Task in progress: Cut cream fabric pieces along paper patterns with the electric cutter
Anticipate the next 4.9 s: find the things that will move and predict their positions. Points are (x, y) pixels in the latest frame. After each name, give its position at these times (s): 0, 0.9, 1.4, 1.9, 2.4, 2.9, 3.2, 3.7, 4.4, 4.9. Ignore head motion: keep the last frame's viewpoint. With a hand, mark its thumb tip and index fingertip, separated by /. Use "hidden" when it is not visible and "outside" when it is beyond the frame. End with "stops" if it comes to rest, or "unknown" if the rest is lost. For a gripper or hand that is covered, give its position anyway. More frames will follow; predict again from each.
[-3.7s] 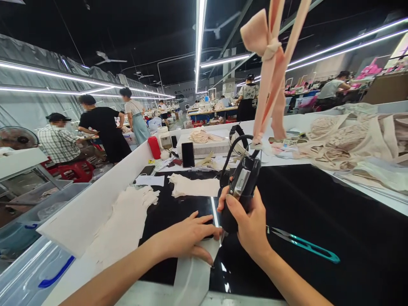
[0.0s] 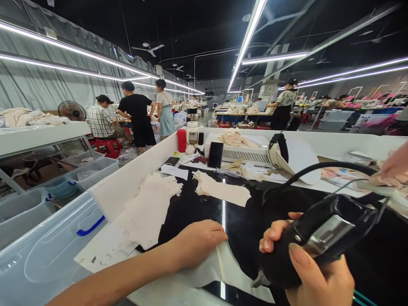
black electric cutter: (319, 236) (335, 245) (271, 193) (268, 194) (277, 195) (267, 195) (267, 195) (276, 200) (289, 207) (281, 207)
left hand: (216, 238)/(228, 243) (216, 247)/(228, 248) (220, 250)/(229, 250) (219, 249)/(231, 252) (216, 249)/(228, 253) (215, 249)/(228, 252) (215, 248)/(228, 252) (216, 249)/(227, 252) (217, 257)/(229, 262) (217, 264)/(231, 267)
right hand: (286, 236)/(290, 221) (296, 235)/(302, 220) (251, 192)/(262, 186) (248, 192)/(258, 187) (253, 195)/(265, 190) (249, 193)/(259, 187) (247, 194)/(258, 188) (254, 199)/(263, 194) (264, 204)/(273, 197) (258, 206)/(266, 198)

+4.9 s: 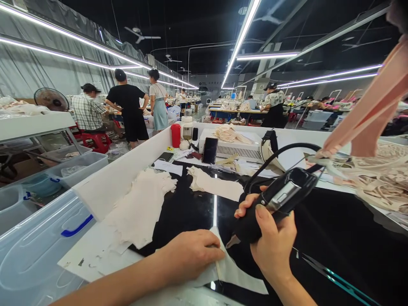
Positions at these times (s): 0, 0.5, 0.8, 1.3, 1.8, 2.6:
black electric cutter: (276, 202) (272, 203) (282, 208) (317, 223) (333, 241) (303, 223)
cream fabric piece: (214, 267) (213, 268) (213, 267) (210, 259) (202, 253) (202, 252)
left hand: (212, 258)/(224, 260) (212, 257)/(224, 261) (211, 257)/(222, 261) (217, 260)/(230, 264) (227, 273)/(229, 279) (227, 278)/(232, 278)
right hand: (254, 201)/(261, 194) (251, 202)/(258, 199) (257, 207)/(265, 199) (285, 219)/(293, 208) (295, 236)/(303, 221) (272, 220)/(280, 209)

